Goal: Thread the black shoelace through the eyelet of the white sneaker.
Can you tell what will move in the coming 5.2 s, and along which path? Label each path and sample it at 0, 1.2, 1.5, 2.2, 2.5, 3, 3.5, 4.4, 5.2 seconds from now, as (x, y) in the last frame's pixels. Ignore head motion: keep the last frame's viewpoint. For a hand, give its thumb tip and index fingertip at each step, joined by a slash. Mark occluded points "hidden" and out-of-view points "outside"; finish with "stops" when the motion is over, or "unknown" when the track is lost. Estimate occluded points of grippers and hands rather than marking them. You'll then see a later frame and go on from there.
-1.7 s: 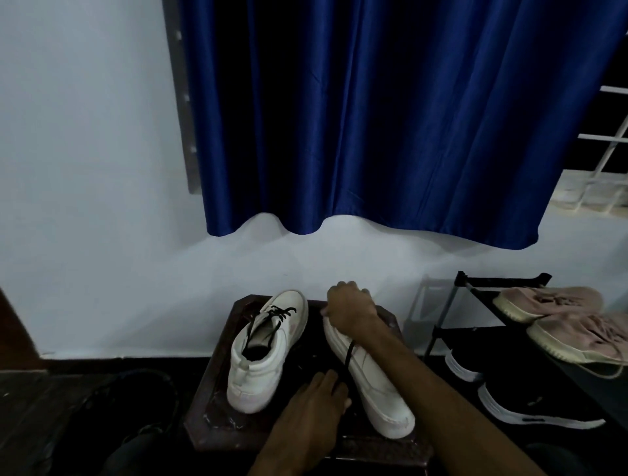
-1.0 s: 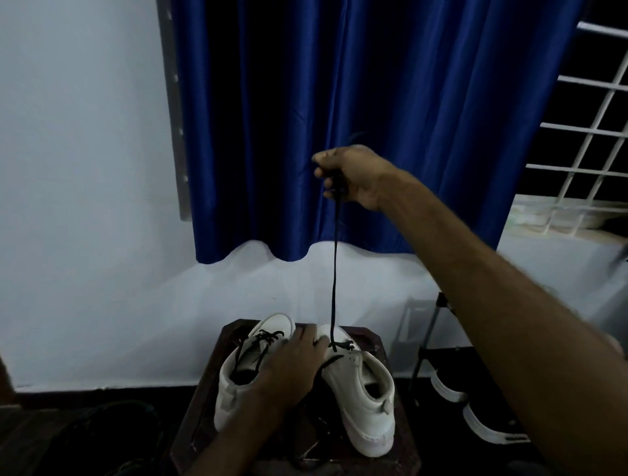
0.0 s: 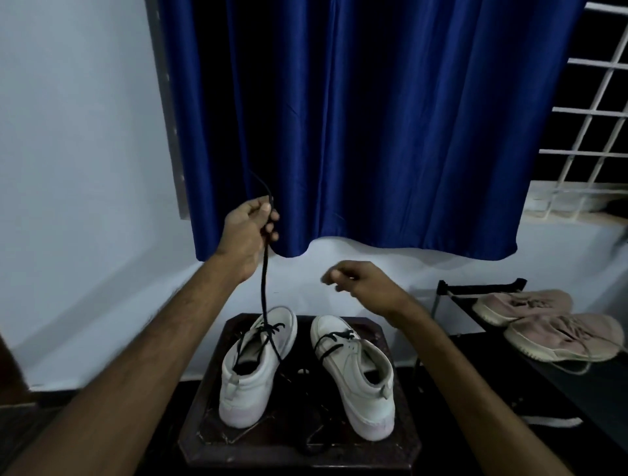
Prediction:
white high-top sneaker: (354, 378) (354, 378) (364, 381) (363, 377) (363, 377) (363, 379) (359, 376) (333, 370) (340, 373)
black shoelace: (264, 285) (332, 338) (351, 336) (349, 332) (351, 332) (355, 331) (351, 332) (351, 331) (355, 335)
left hand: (267, 207)/(275, 202) (341, 305)/(343, 313) (355, 320)/(358, 328) (354, 331)/(353, 332) (355, 325)/(354, 327) (353, 331)/(352, 334) (356, 332)/(354, 335) (350, 326)/(348, 329) (360, 347)/(356, 342)
right hand: (333, 274)/(324, 281) (338, 297)/(349, 291) (363, 347)/(353, 335) (380, 333)/(366, 337) (379, 333)/(366, 338) (376, 332)/(365, 337) (376, 332)/(374, 348) (360, 338)/(357, 343) (357, 337)/(365, 349)

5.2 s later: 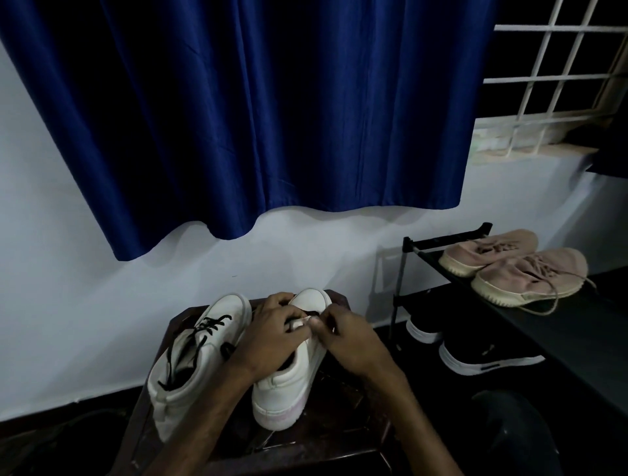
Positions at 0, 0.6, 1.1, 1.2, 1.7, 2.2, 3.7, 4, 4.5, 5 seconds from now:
black shoelace: (310, 315) (303, 314) (305, 316) (303, 315) (302, 316) (309, 323) (295, 311) (292, 312) (283, 318) (298, 284)
left hand: (313, 330)/(312, 323) (314, 329)/(301, 298) (317, 329)/(294, 293) (315, 330)/(288, 289) (318, 325)/(266, 287) (312, 323)/(269, 302) (277, 323)/(278, 334) (262, 291)/(266, 311) (215, 172)/(236, 186) (266, 229)/(283, 239)
right hand: (311, 317)/(323, 328) (308, 322)/(321, 328) (315, 324)/(330, 330) (308, 323)/(317, 325) (314, 324)/(326, 325) (339, 354)/(352, 347) (309, 307)/(327, 324) (329, 297)/(336, 307) (303, 117)/(283, 92) (303, 185)/(293, 143)

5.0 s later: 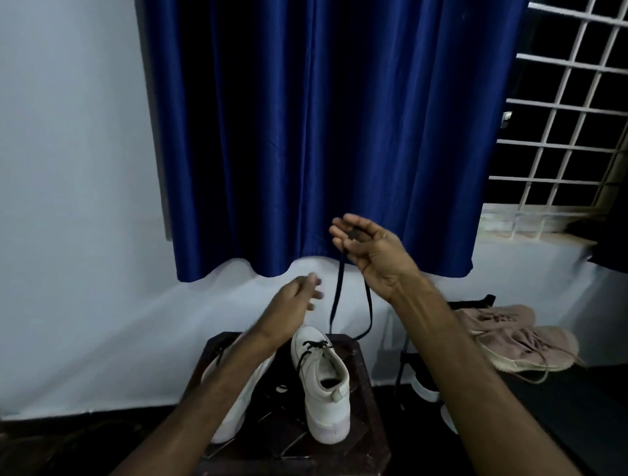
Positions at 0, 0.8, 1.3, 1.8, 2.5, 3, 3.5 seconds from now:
black shoelace: (333, 316) (318, 342) (326, 340) (311, 344) (313, 347) (313, 344) (301, 352)
left hand: (314, 274)/(322, 283) (328, 320)/(321, 310) (329, 352)/(316, 350) (301, 354)/(309, 360) (302, 346)/(310, 358) (314, 351)/(311, 354) (262, 344)/(267, 342)
right hand: (344, 247)/(342, 219) (329, 311)/(318, 316) (326, 331)/(325, 336) (313, 344)/(312, 346) (313, 348)/(313, 347) (314, 343)/(322, 357) (321, 366)/(333, 341)

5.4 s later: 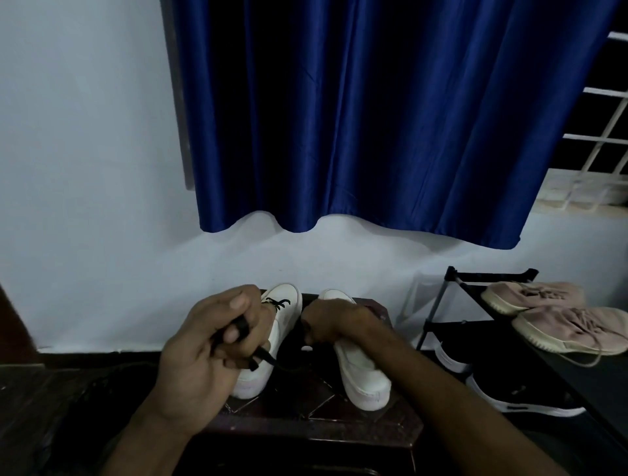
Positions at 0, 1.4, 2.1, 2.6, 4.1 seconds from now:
white high-top sneaker: (357, 357) (357, 357) (369, 351) stops
black shoelace: (261, 352) (315, 274) (360, 309) (363, 310) (368, 313)
left hand: (251, 310)/(230, 341) (282, 181)/(288, 186) (368, 306)/(367, 310) (362, 312)/(361, 316) (369, 316)/(354, 323)
right hand: (306, 338)/(312, 335) (319, 236)/(320, 253) (376, 311)/(367, 318) (379, 318)/(374, 322) (375, 320)/(370, 317)

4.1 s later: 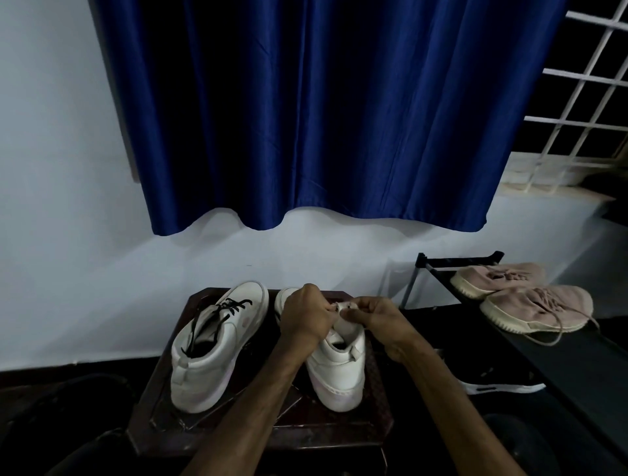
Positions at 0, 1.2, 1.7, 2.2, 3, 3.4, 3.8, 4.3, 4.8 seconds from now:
white high-top sneaker: (332, 351) (331, 355) (332, 353) (312, 351) (318, 351) stops
black shoelace: (335, 308) (339, 309) (332, 308) (326, 309) (334, 321) (331, 310) (334, 323) stops
left hand: (335, 311)/(319, 320) (325, 305)/(323, 308) (331, 304)/(334, 310) (339, 314)/(328, 316) (336, 326)/(328, 313) (334, 327)/(324, 317) stops
right hand: (343, 314)/(338, 311) (343, 306)/(350, 318) (350, 308)/(339, 313) (337, 321)/(333, 318) (350, 336)/(359, 353) (328, 314)/(334, 322) (365, 368)/(371, 373) (377, 385)/(382, 388) (347, 353)/(352, 354)

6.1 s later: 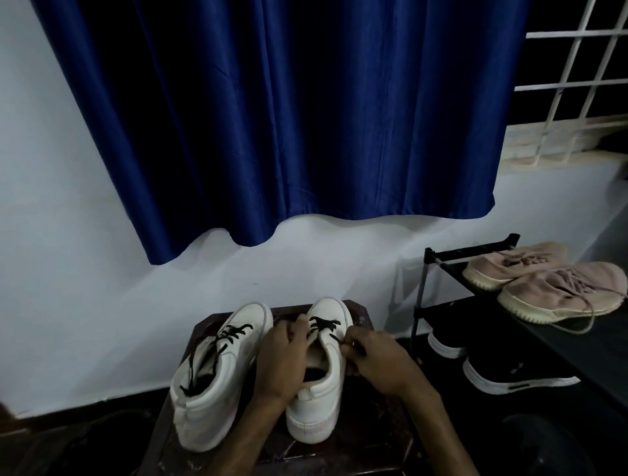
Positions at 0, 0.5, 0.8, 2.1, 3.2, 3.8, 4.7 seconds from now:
black shoelace: (325, 326) (321, 324) (323, 325) (319, 320) (314, 316) (311, 327) (315, 339)
left hand: (306, 315)/(308, 331) (292, 325)/(297, 341) (270, 280)/(280, 303) (311, 275)/(301, 286) (317, 327)/(305, 344) (298, 333)/(300, 350) (299, 362)/(302, 370)
right hand: (340, 350)/(346, 353) (347, 333)/(353, 331) (362, 257)/(357, 257) (359, 287)/(357, 278) (322, 315)/(322, 317) (317, 334)/(315, 335) (325, 353)/(326, 333)

